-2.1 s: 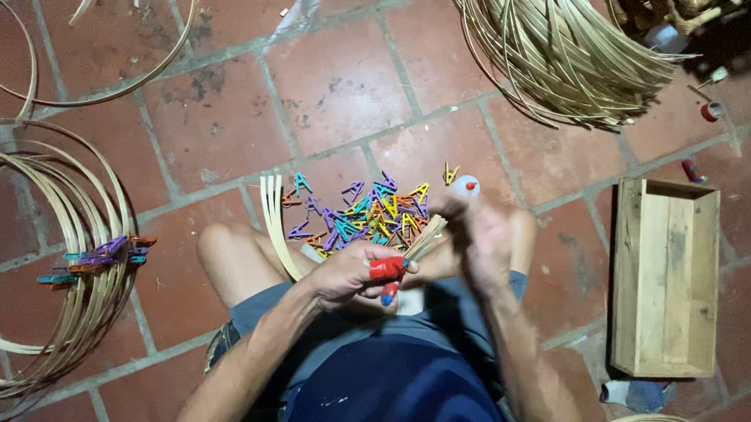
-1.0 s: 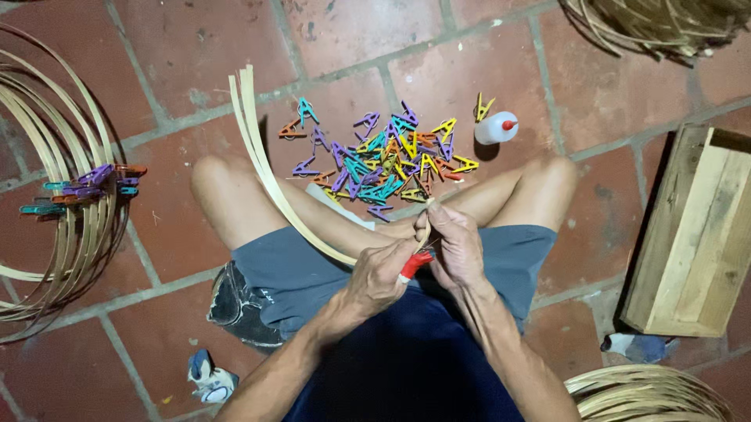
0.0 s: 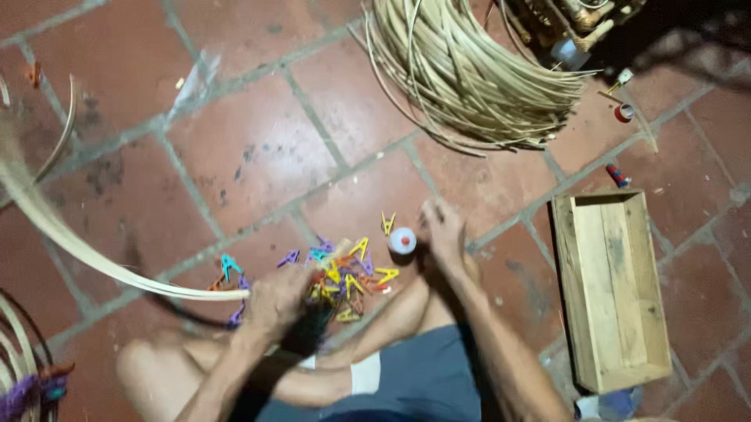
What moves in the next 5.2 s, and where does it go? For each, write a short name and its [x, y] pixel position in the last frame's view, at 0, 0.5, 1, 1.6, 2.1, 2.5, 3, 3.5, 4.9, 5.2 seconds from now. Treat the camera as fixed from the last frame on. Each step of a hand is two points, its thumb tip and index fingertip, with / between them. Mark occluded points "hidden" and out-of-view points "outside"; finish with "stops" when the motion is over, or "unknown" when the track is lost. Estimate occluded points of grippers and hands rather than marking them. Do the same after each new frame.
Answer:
bunch of curved bamboo strips: [147, 285] [191, 261] [186, 253] stops
bunch of curved bamboo strips: hidden hidden [449, 142] [484, 223] [189, 417] outside outside outside [188, 260] [187, 261]
bunch of curved bamboo strips: hidden hidden hidden hidden hidden hidden hidden hidden [448, 125] [442, 144]
left hand: [305, 288]/[310, 272] [289, 250]/[285, 234] [280, 281]/[267, 258] [286, 285]/[273, 263] [334, 379]/[346, 341] [333, 397]/[340, 405] [358, 386]/[368, 393] [363, 391]/[373, 350] [284, 262]/[283, 238] [285, 271]/[273, 246]
right hand: [425, 208]/[423, 211] [476, 117]/[488, 105] [443, 157]/[450, 145] [452, 269]/[449, 260] [368, 350]/[367, 339] [377, 337]/[359, 295] [426, 327]/[395, 312] [387, 314]/[378, 333] [461, 136]/[460, 128] [456, 153]/[458, 150]

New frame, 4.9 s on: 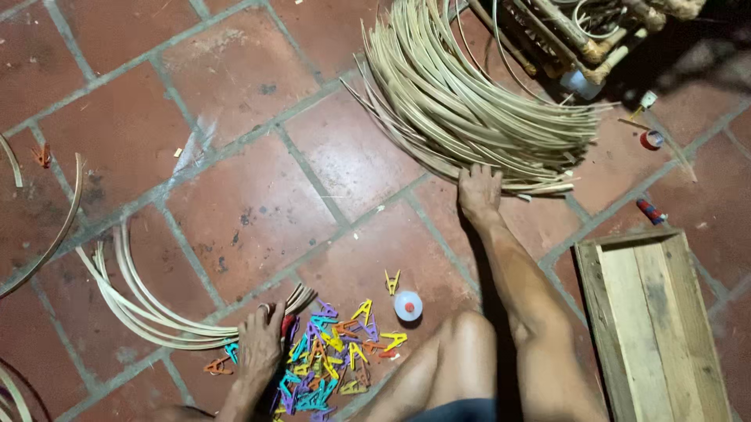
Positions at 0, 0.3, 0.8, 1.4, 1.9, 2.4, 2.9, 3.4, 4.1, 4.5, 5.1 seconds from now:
bunch of curved bamboo strips: [452, 171] [446, 192] [485, 220] [359, 400] [391, 353] outside outside outside outside outside outside
left hand: [282, 326]/[280, 300] [282, 337]/[268, 312] [281, 354]/[266, 330] outside [433, 412]/outside outside outside outside outside outside outside
right hand: [467, 182]/[465, 174] [461, 201]/[463, 198] [479, 246]/[483, 251] outside outside outside outside [341, 382]/[333, 342] [326, 416]/[314, 387] [359, 417]/[339, 386] [360, 410]/outside

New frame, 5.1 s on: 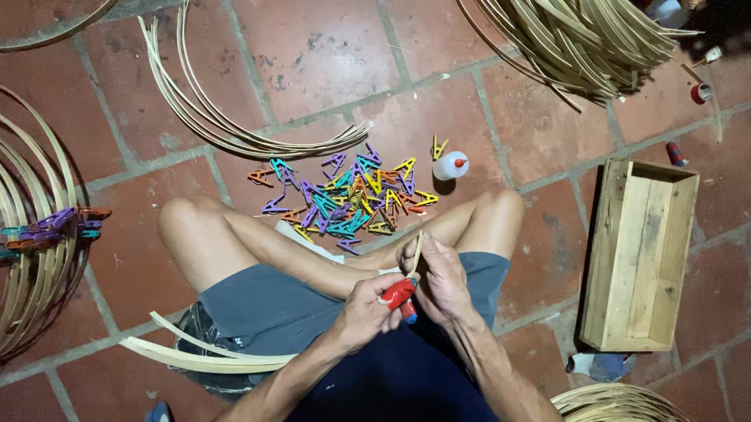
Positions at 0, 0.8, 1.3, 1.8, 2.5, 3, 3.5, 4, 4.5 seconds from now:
bunch of curved bamboo strips: [282, 362] [272, 358] [270, 373] [266, 360] [310, 331] [257, 133] [253, 124] stops
bunch of curved bamboo strips: hidden hidden hidden hidden hidden hidden [499, 74] [665, 14] [326, 112]
left hand: [405, 291]/[414, 295] [413, 303]/[427, 299] [395, 289]/[407, 267] [412, 309]/[422, 314] [402, 290]/[413, 253] [357, 150]/[359, 126] [352, 171]/[346, 139] [341, 203]/[328, 176] [410, 242]/[418, 208]
right hand: [430, 236]/[413, 258] [404, 247]/[405, 271] [419, 237]/[404, 256] [400, 256]/[409, 277] [444, 226]/[429, 241] [503, 73]/[519, 48] [497, 71]/[499, 64] [612, 69]/[595, 75] [448, 186]/[441, 174]

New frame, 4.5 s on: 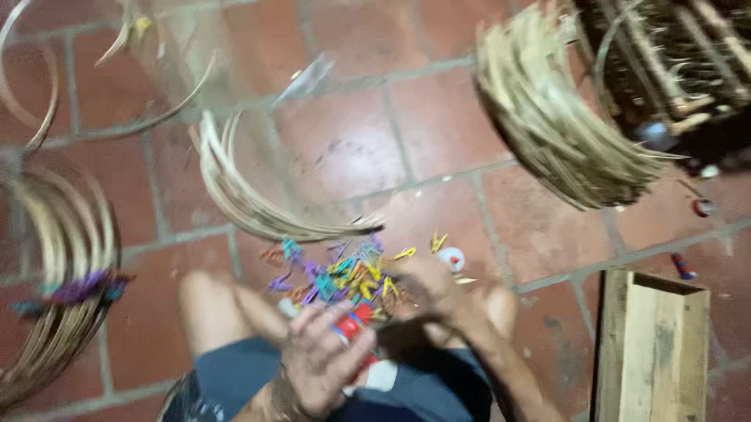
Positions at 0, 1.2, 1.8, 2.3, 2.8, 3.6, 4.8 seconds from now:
bunch of curved bamboo strips: [299, 229] [277, 421] outside [344, 419] outside outside outside
left hand: [355, 351]/[356, 322] [302, 387]/[315, 365] [344, 398]/[361, 396] [340, 409]/[358, 410] [364, 381]/[384, 387] [378, 395]/[396, 393] [386, 374]/[399, 373]
right hand: [407, 291]/[401, 279] [410, 310]/[399, 303] [402, 314]/[396, 310] [405, 318]/[399, 315] [396, 327]/[396, 317] [421, 333]/[400, 319] [412, 319]/[394, 310]

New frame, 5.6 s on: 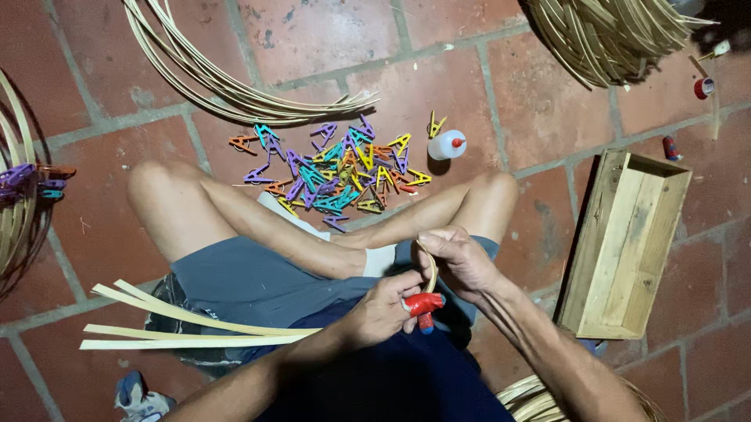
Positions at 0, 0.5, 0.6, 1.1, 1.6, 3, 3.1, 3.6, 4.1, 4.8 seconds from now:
bunch of curved bamboo strips: [282, 336] [268, 341] [281, 343] [219, 122] [233, 97] [253, 73] stops
bunch of curved bamboo strips: hidden hidden hidden hidden outside outside outside [720, 146] [259, 302] [268, 305]
single curved bamboo strip: hidden hidden hidden hidden hidden [528, 36] outside stops
left hand: [436, 302]/[437, 301] [436, 305]/[440, 300] [431, 291]/[435, 273] [365, 139]/[379, 116] [352, 138]/[350, 107] [367, 186]/[359, 146] [370, 190]/[363, 152] [401, 236]/[409, 203] [350, 271]/[359, 245] [382, 257]/[395, 263]
right hand: [424, 236]/[425, 263] [421, 242]/[428, 266] [438, 226]/[434, 248] [602, 48]/[603, 46] [628, 16]/[635, 6] outside outside [519, 231]/[511, 236] [375, 254]/[375, 247] [414, 205]/[391, 169]

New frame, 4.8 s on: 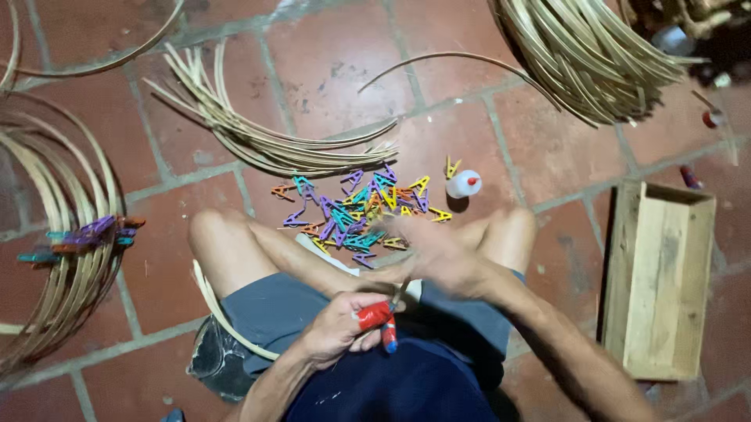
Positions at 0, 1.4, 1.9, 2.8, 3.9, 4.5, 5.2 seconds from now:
bunch of curved bamboo strips: [277, 356] [296, 353] [257, 217] [253, 136] [256, 130] stops
bunch of curved bamboo strips: hidden hidden hidden [628, 9] [271, 336] [283, 338] [318, 339]
left hand: [387, 305]/[401, 311] [423, 328]/[436, 319] [361, 204]/[376, 178] [360, 169]/[364, 157] [365, 293]/[367, 279] [388, 283]/[405, 278] [439, 318]/[445, 287]
right hand: [409, 254]/[388, 222] [422, 268]/[423, 288] [570, 57]/[577, 50] [622, 26]/[614, 35] [393, 286]/[398, 281] [418, 206]/[407, 209] [439, 246]/[439, 266]

